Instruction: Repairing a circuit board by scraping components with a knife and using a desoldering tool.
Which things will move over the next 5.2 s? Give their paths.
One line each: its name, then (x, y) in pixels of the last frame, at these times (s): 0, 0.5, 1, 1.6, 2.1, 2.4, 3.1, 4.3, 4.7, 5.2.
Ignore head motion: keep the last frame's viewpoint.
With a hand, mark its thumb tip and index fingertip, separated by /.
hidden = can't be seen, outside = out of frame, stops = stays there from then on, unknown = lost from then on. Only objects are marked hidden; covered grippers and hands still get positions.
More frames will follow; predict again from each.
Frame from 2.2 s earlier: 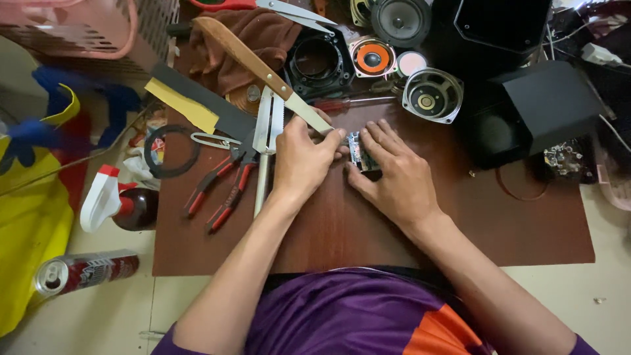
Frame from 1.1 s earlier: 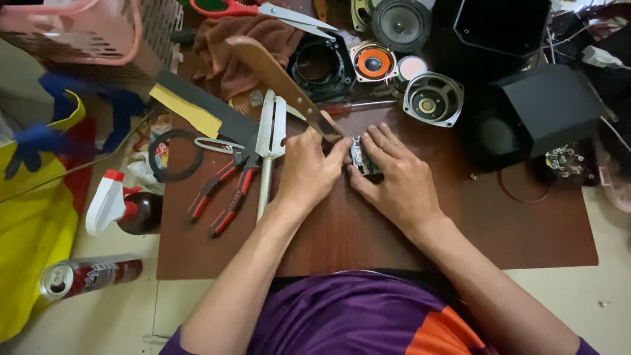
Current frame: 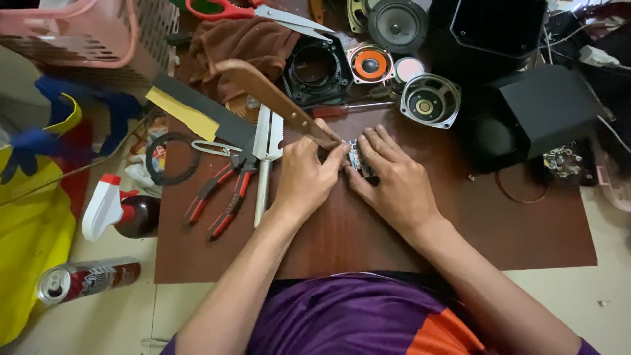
wooden-handled knife: (281, 103) (274, 101) (278, 96) (278, 94) (278, 93) (278, 90) (275, 86) (274, 77) (271, 79) (276, 77)

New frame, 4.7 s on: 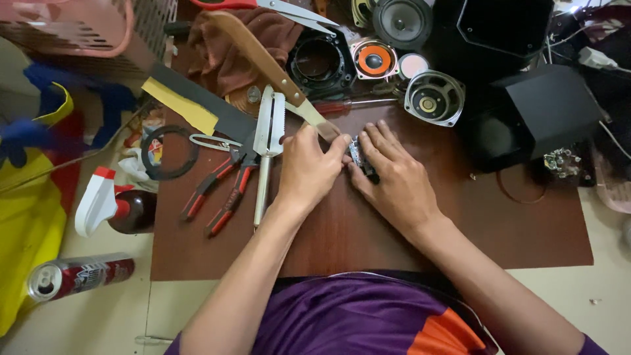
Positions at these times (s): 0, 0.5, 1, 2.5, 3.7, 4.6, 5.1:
wooden-handled knife: (274, 73) (279, 70) (277, 75) (265, 89) (265, 156) (272, 139) (270, 126)
left hand: (345, 136)/(341, 139) (343, 137)/(339, 136) (344, 136)/(338, 136) (339, 132)/(334, 133) (334, 153)/(331, 146) (349, 156)/(344, 151) (349, 151)/(337, 148)
right hand: (351, 165)/(358, 134) (350, 165)/(357, 135) (351, 164)/(358, 134) (352, 165)/(359, 134) (345, 181)/(365, 135) (348, 166)/(378, 153) (347, 171)/(374, 154)

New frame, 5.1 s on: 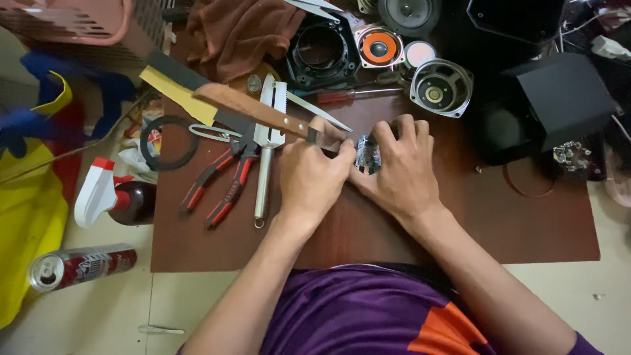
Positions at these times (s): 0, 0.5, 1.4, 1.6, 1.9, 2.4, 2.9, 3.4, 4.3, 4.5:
wooden-handled knife: (270, 116) (289, 127) (325, 205) (341, 221) (361, 230) (358, 230) (353, 226) (355, 223) (358, 218) (355, 218)
left hand: (351, 142)/(340, 140) (353, 148)/(344, 143) (354, 163)/(354, 159) (344, 165)/(357, 160) (340, 171)/(360, 162) (339, 172)/(355, 164) (341, 170)/(358, 163) (347, 162)/(361, 159) (355, 160)/(361, 159) (357, 172)/(355, 163)
right hand: (349, 163)/(377, 146) (357, 161)/(380, 147) (355, 171)/(378, 145) (357, 170)/(381, 147) (360, 165)/(379, 145) (361, 161)/(380, 145) (361, 162)/(381, 145) (361, 165)/(379, 144) (367, 160)/(382, 146) (363, 167)/(382, 145)

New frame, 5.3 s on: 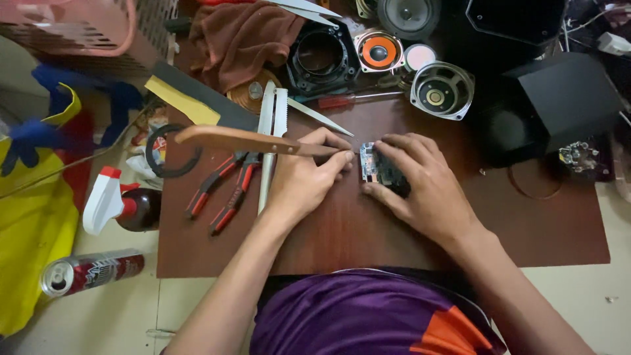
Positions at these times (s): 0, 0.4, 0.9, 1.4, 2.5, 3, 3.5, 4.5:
wooden-handled knife: (268, 144) (269, 157) (286, 201) (281, 196) (280, 177) (270, 168) (267, 177) (256, 170)
small blue circuit board: (380, 164) (377, 160) (377, 157) (376, 157) (373, 155) (373, 150) (374, 136) (362, 139)
left hand: (351, 155)/(354, 148) (349, 156)/(353, 150) (351, 164)/(355, 163) (352, 163)/(355, 164) (352, 154)/(355, 152) (348, 150)/(348, 146) (339, 146)/(340, 141) (339, 149)/(340, 144)
right hand: (366, 187)/(374, 142) (367, 186)/(369, 142) (366, 178)/(369, 142) (367, 180)/(367, 141) (362, 180)/(365, 137) (361, 176)/(366, 132) (361, 167)/(388, 112) (357, 157)/(363, 123)

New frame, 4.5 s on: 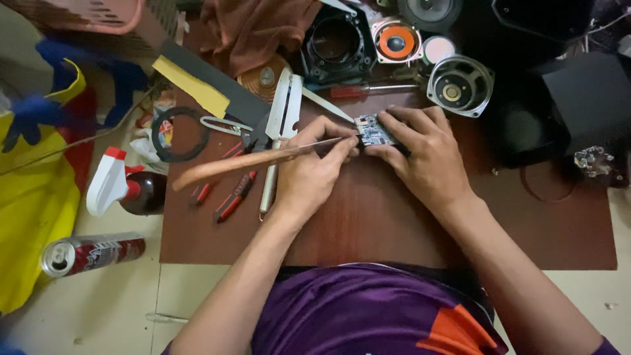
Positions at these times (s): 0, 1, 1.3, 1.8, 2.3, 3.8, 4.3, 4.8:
wooden-handled knife: (266, 157) (266, 147) (264, 139) (267, 148) (269, 152) (273, 162) (282, 156) (298, 165)
left hand: (352, 140)/(353, 134) (355, 134)/(357, 131) (356, 132)/(356, 129) (355, 134)/(355, 130) (356, 138)/(358, 134) (350, 142)/(355, 140) (356, 143)/(358, 140) (359, 150)/(361, 146)

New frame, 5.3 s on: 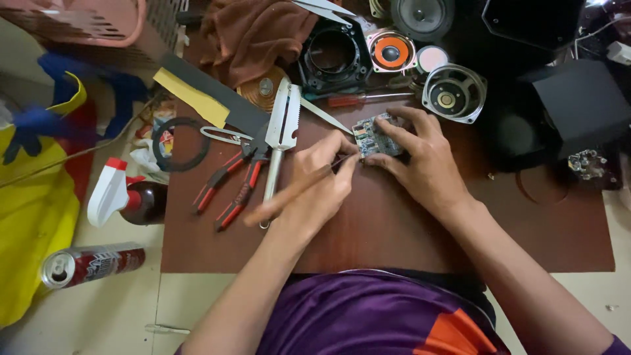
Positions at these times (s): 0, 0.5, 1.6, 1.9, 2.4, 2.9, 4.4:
wooden-handled knife: (301, 187) (303, 193) (291, 181) (304, 196) (303, 192) (311, 201) (307, 198)

